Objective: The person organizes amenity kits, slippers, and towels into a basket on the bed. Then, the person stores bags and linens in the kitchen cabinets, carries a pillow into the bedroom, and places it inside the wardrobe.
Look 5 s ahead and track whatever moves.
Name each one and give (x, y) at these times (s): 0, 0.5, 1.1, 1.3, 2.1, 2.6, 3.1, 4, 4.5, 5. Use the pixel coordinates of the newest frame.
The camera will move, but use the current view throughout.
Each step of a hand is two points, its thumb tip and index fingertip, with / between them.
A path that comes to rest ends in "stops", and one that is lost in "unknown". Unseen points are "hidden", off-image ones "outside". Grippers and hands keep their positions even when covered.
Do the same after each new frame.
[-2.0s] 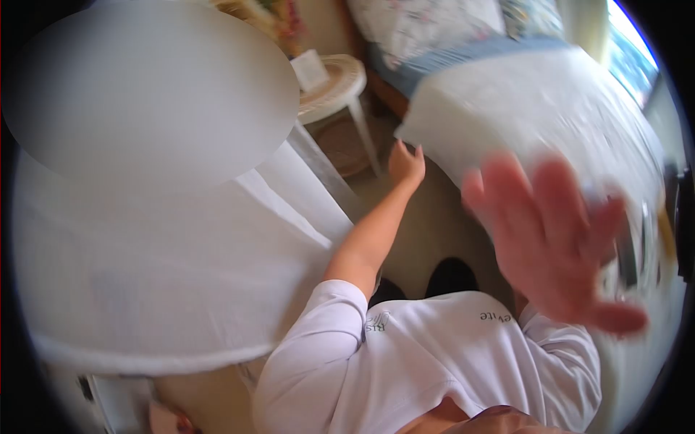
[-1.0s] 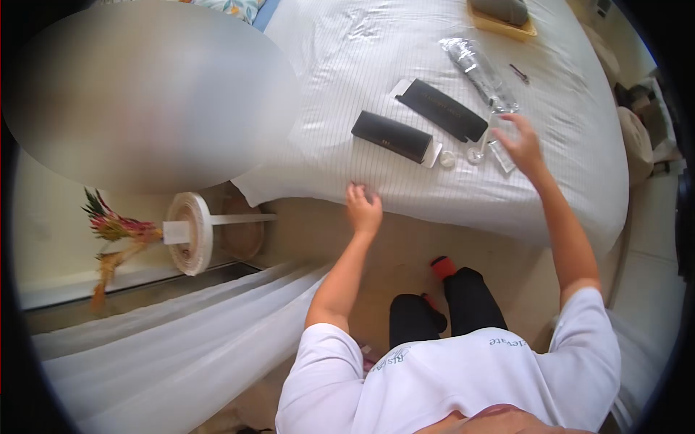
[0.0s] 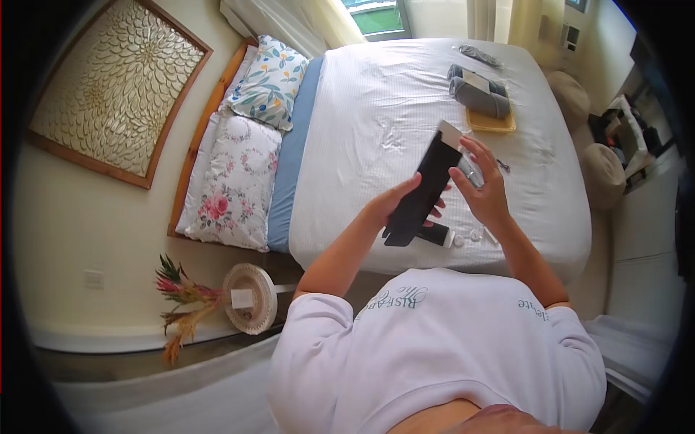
black amenity kit box: (424, 187) (404, 196) (440, 159) (429, 175) (415, 181) (411, 163) (400, 175) (419, 171) (413, 179) (399, 186)
left hand: (416, 172)/(445, 189) (404, 198)/(423, 200) (433, 193)/(425, 164) (429, 202)/(423, 176) (403, 196)/(389, 179) (411, 188)/(363, 124) (413, 204)/(379, 143) (423, 210)/(392, 146) (427, 213)/(399, 154) (405, 198)/(386, 163)
right hand: (451, 171)/(459, 147) (424, 178)/(429, 184) (413, 178)/(420, 152) (406, 193)/(408, 158) (410, 177)/(441, 147) (406, 174)/(431, 137) (406, 179)/(418, 161) (424, 147)/(432, 167) (414, 160)/(419, 178) (412, 180)/(410, 165)

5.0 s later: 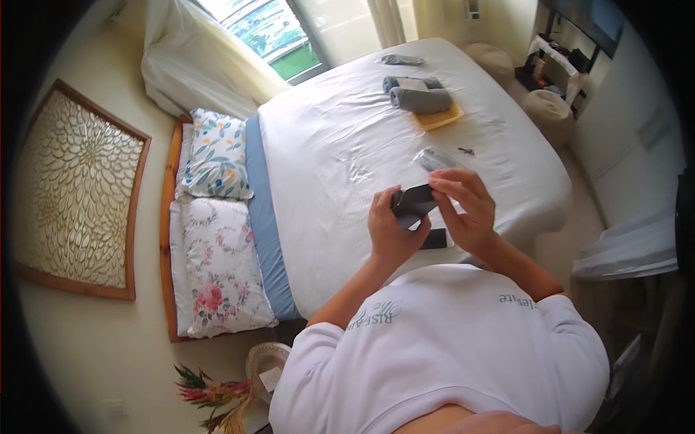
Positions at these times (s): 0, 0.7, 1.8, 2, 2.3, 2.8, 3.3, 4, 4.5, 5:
black amenity kit box: (414, 204) (394, 212) (386, 193) (406, 193) (424, 176) (426, 171) (415, 218) (414, 226) (416, 215) (417, 207)
small white sachet: (485, 214) (485, 214) (485, 214) (485, 214) (485, 214) (485, 214) (485, 214) (485, 214) (477, 193) (443, 183)
left hand: (423, 213)/(397, 187) (408, 221)/(389, 192) (401, 208)/(406, 178) (416, 207)/(421, 175) (434, 190)/(440, 151) (442, 160)/(406, 161) (421, 229)/(407, 213) (419, 234)/(406, 213) (418, 225)/(408, 204) (418, 218)/(406, 199)
right hand: (439, 191)/(437, 176) (415, 225)/(416, 198) (429, 197)/(423, 190) (438, 181)/(429, 181) (455, 162)/(446, 159) (455, 182)/(446, 186) (458, 238)/(456, 229) (455, 227)/(458, 224) (478, 189)/(477, 192) (449, 180)/(448, 182)

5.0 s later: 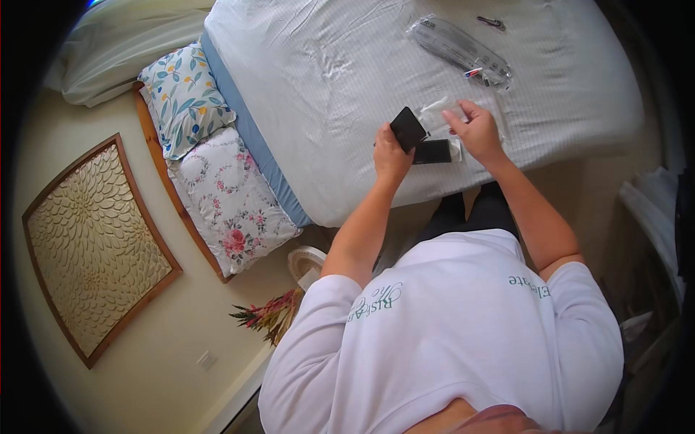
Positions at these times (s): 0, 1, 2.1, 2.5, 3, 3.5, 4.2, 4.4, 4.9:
black amenity kit box: (407, 130) (402, 138) (411, 137) (408, 136) (399, 138) (391, 140) (371, 164) (418, 158) (631, 170)
black amenity kit box: (431, 152) (431, 152) (431, 152) (431, 152) (431, 152) (433, 150) (436, 148) (500, 149) (645, 209)
toothbrush in clear wrapper: (485, 84) (473, 71) (485, 90) (440, 97) hidden hidden hidden hidden hidden
left hand: (410, 145)/(388, 124) (412, 143)/(387, 122) (422, 140)/(397, 117) (418, 143)/(392, 124) (410, 142)/(382, 124) (407, 140)/(379, 126) (388, 167)/(364, 158) (435, 166)/(409, 146) (634, 194)/(626, 155)
right hand: (445, 114)/(446, 112) (457, 77)/(458, 67) (483, 93)/(485, 91) (442, 80)/(419, 77) (487, 142)/(487, 132) (389, 132)/(385, 128) (468, 161)/(464, 136) (525, 171)/(531, 146) (651, 237)/(662, 220)

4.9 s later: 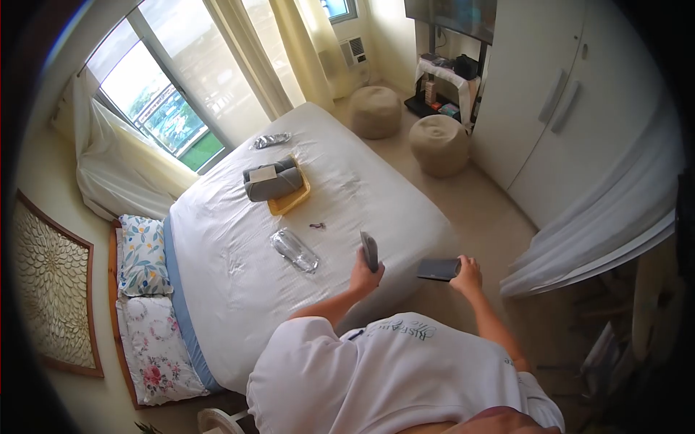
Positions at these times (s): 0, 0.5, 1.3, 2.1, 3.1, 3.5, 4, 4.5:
black amenity kit box: (369, 252) (400, 188) (376, 140) (320, 133) (309, 119) (306, 98) stops
black amenity kit box: (439, 269) (480, 205) (443, 121) (327, 146) stops
left hand: (381, 262)/(362, 247) (413, 195)/(395, 190) (385, 138)/(372, 142) (316, 127)/(316, 133) (305, 114)/(303, 121) (304, 93)/(302, 99) (298, 95)/(289, 102) (297, 95)/(292, 102)
right hand: (457, 279)/(460, 259) (496, 208)/(496, 188) (453, 109)/(444, 102) (317, 137)/(312, 140) (285, 121)/(281, 132) (290, 100)/(287, 103) (293, 101)/(290, 104) (288, 98)/(291, 100)

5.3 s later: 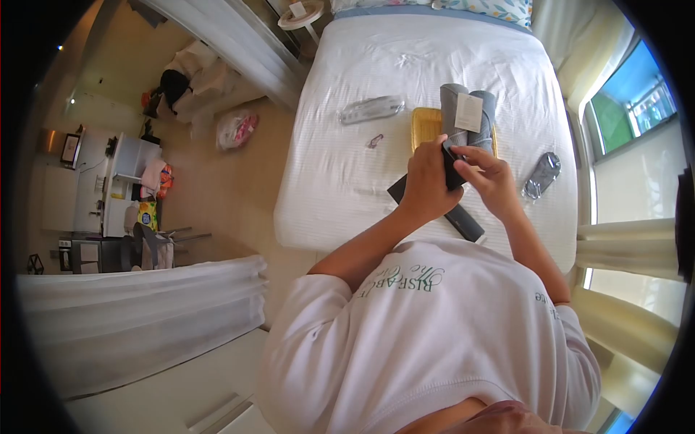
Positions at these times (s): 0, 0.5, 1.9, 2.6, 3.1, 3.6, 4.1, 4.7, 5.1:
black amenity kit box: (437, 174) (442, 174) (447, 180) (429, 186) (427, 108) stops
black amenity kit box: (463, 221) (463, 221) (463, 221) (463, 221) (463, 221) (463, 221) (453, 212) (474, 176) (464, 187)
left hand: (455, 181)/(443, 137) (456, 185)/(450, 139) (450, 151)/(479, 146) (433, 175)/(437, 184) (371, 240)/(366, 245) (371, 245)/(367, 249) (405, 230)/(395, 212) (491, 172)/(460, 118) (481, 169)/(450, 119)
right hand: (458, 164)/(454, 150) (467, 162)/(466, 147) (467, 139)/(458, 127) (445, 149)/(437, 145) (432, 87)/(427, 85) (423, 97)/(420, 88) (463, 231)/(469, 210) (510, 156)/(509, 130) (489, 155)/(490, 139)

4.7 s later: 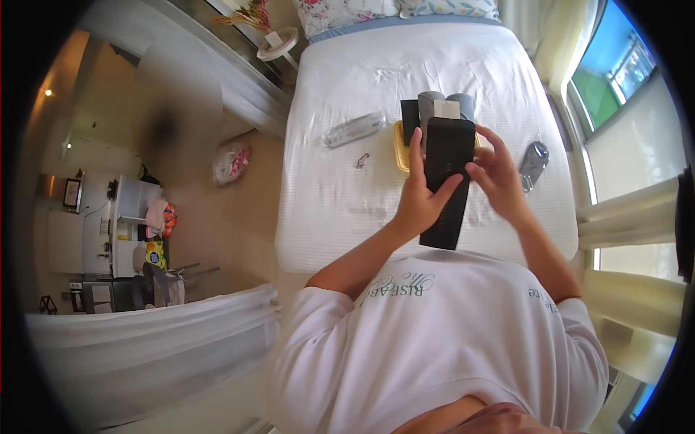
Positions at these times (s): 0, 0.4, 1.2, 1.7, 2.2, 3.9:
black amenity kit box: (446, 184) (439, 195) (442, 204) (443, 206) (438, 209) (410, 129)
left hand: (458, 178)/(419, 132) (447, 178)/(410, 134) (449, 183)/(457, 172) (454, 187)/(457, 173) (443, 176)/(409, 135) (409, 155)/(394, 133)
right hand: (474, 159)/(470, 133) (453, 162)/(453, 146) (464, 127)/(445, 131) (456, 149)/(448, 141) (448, 165)/(437, 150) (409, 112)/(408, 103)

